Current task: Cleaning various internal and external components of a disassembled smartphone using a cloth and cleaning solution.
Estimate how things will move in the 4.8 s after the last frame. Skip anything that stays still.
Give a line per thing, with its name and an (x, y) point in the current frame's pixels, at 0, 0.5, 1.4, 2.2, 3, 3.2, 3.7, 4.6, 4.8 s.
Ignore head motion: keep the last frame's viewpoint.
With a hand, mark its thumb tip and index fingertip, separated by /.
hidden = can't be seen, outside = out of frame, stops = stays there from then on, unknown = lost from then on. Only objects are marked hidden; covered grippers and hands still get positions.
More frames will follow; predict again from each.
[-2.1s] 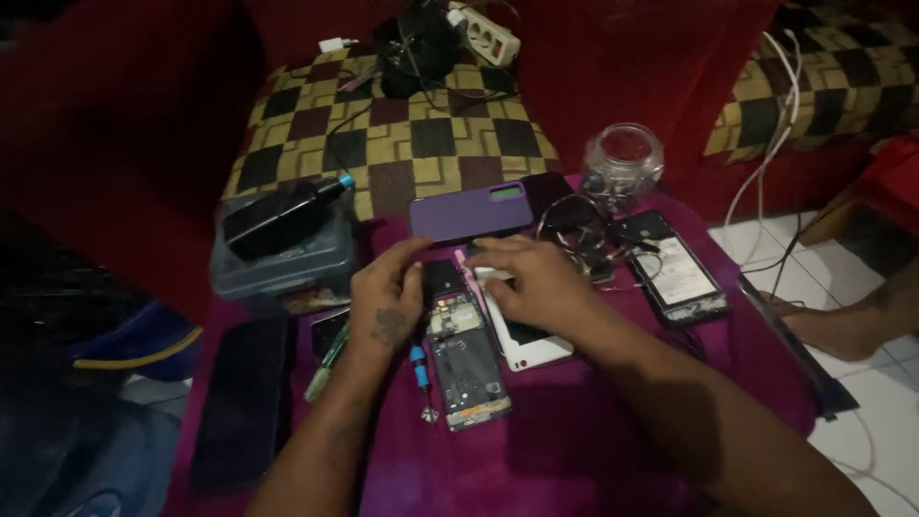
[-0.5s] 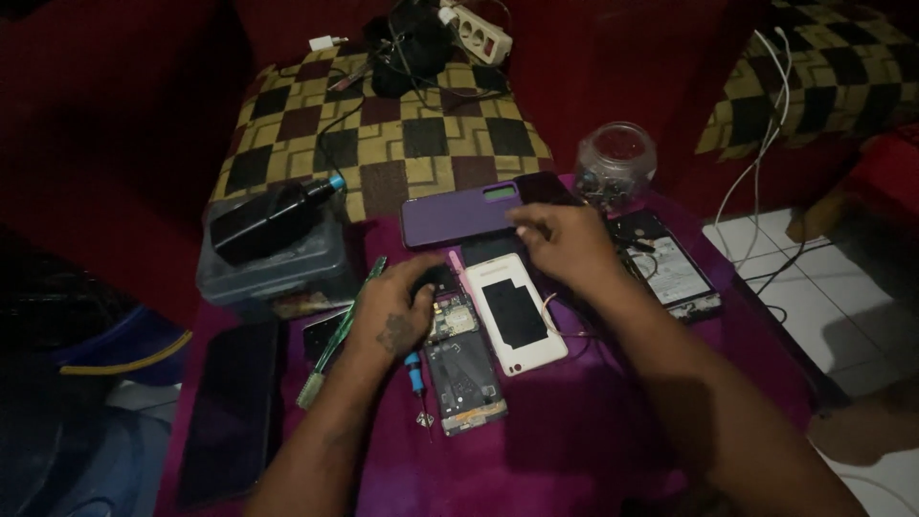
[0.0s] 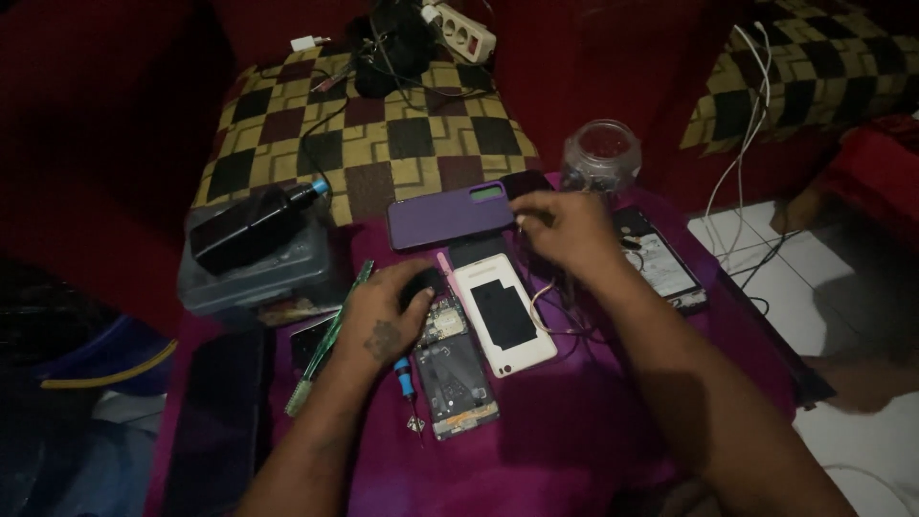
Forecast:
tangled bundle of cables: (566, 276) (566, 273) (566, 253) stops
right hand: (530, 229)/(517, 212) (528, 229)/(514, 210) (639, 226)/(631, 209) (629, 252)/(627, 198) (635, 259)/(627, 196) (648, 251)/(639, 193) (674, 234)/(668, 184) (641, 270)/(628, 211) (626, 278)/(619, 208)

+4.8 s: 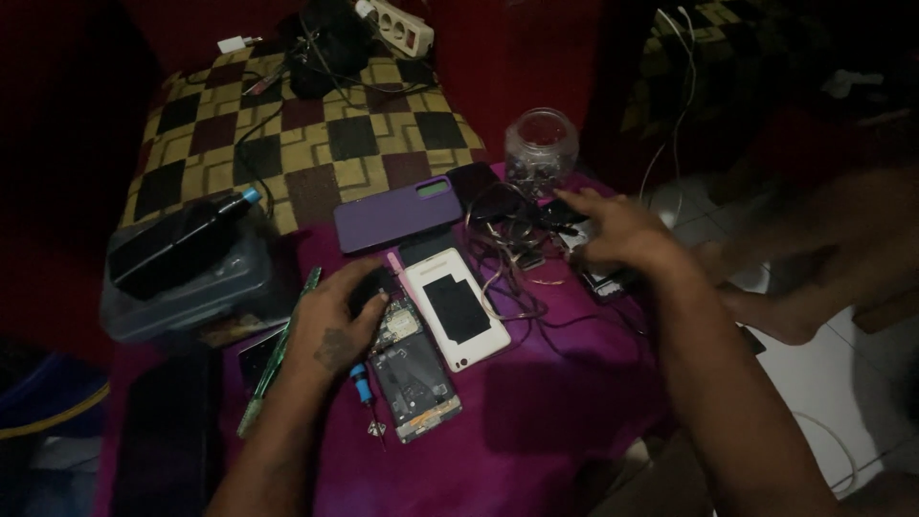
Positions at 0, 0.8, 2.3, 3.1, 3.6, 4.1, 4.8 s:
right hand: (572, 262)/(561, 195) (576, 263)/(558, 188) (577, 256)/(561, 179) stops

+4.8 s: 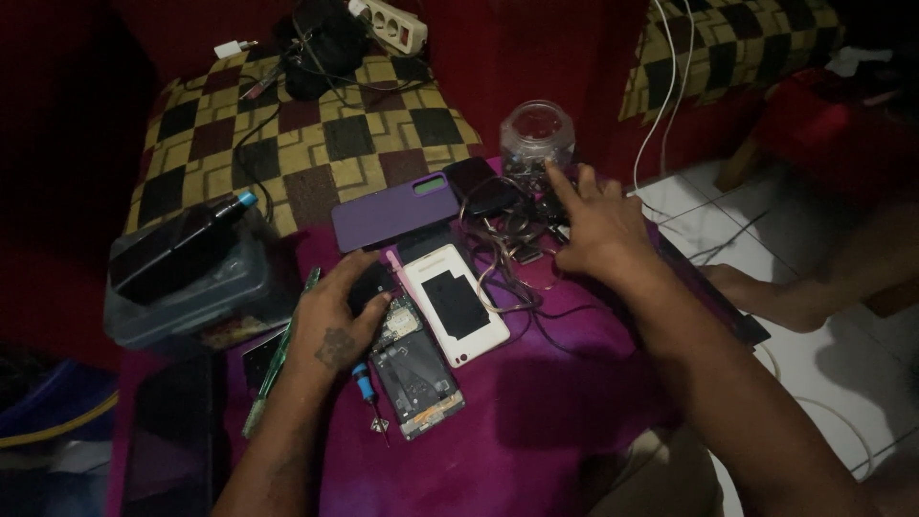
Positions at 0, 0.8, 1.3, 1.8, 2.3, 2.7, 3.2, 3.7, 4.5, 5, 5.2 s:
black smartphone with exposed white battery: hidden (596, 239) (607, 227) (566, 207) (396, 258) (382, 256) (366, 250) (365, 251) (364, 253) stops
left hand: (384, 302)/(376, 258) (386, 303)/(375, 257) (387, 301)/(376, 255) (381, 303)/(370, 253) (376, 278)/(381, 268) (373, 279)/(370, 277) (353, 266)/(357, 271) (353, 266)/(355, 266) (329, 260)/(352, 282) stops
right hand: (568, 255)/(554, 168) (600, 221)/(602, 138) (617, 206)/(637, 128) (589, 179)/(626, 89) (406, 233)/(431, 140) (388, 233)/(414, 140) (385, 263)/(377, 214) (396, 247)/(383, 226) (409, 234)/(384, 231) (397, 243)/(384, 235) (400, 246)/(386, 235)

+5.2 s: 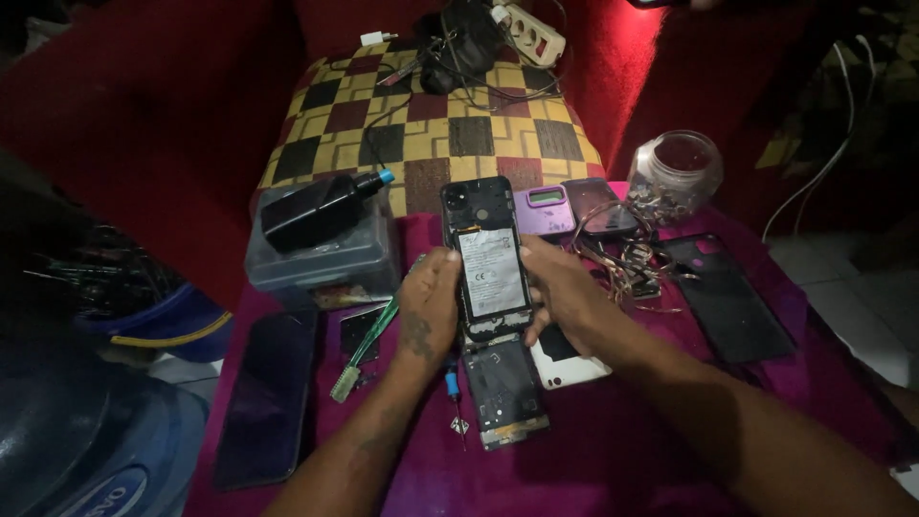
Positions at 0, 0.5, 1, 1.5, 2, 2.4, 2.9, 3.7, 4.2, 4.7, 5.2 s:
left hand: (457, 255)/(469, 276) (461, 255)/(470, 277) (461, 256)/(465, 281) (480, 266)/(472, 278) (485, 271)/(477, 269) (492, 275)/(473, 259) (490, 279)/(472, 250) (493, 281)/(473, 252) (490, 281)/(472, 251) (490, 279)/(474, 252) (490, 279)/(471, 243)
right hand: (524, 253)/(507, 239) (519, 259)/(506, 238) (512, 266)/(507, 235) (513, 266)/(508, 236) (511, 262)/(512, 231) (518, 258)/(511, 232) (516, 259)/(505, 237) (514, 261)/(507, 235) (514, 267)/(509, 237) stops

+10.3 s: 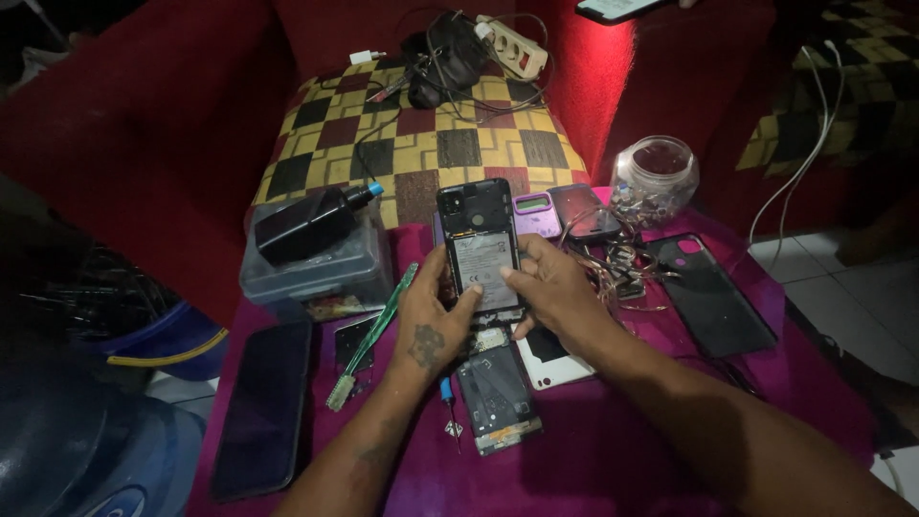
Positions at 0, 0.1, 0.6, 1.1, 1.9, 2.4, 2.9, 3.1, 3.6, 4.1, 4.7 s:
black smartphone with exposed white battery: (482, 254) (482, 255) (482, 255) (478, 263) (476, 298) (473, 297) (466, 296) (468, 297) (469, 293) (469, 299) (451, 291)
left hand: (479, 290)/(458, 244) (479, 290)/(457, 244) (481, 291)/(458, 245) (479, 286)/(463, 246) (471, 284)/(470, 264) (433, 262)/(453, 272) (398, 259)/(440, 249) (400, 259)/(448, 249) (401, 257)/(449, 247) (413, 259)/(454, 249) (379, 246)/(421, 220)
right hand: (502, 271)/(495, 248) (503, 271)/(496, 248) (502, 270)/(495, 252) (496, 275)/(488, 256) (509, 313)/(506, 307) (504, 295)/(487, 287) (532, 261)/(507, 264) (522, 267)/(501, 267) (544, 245)/(515, 243) (525, 256)/(508, 232) (533, 262)/(510, 245)

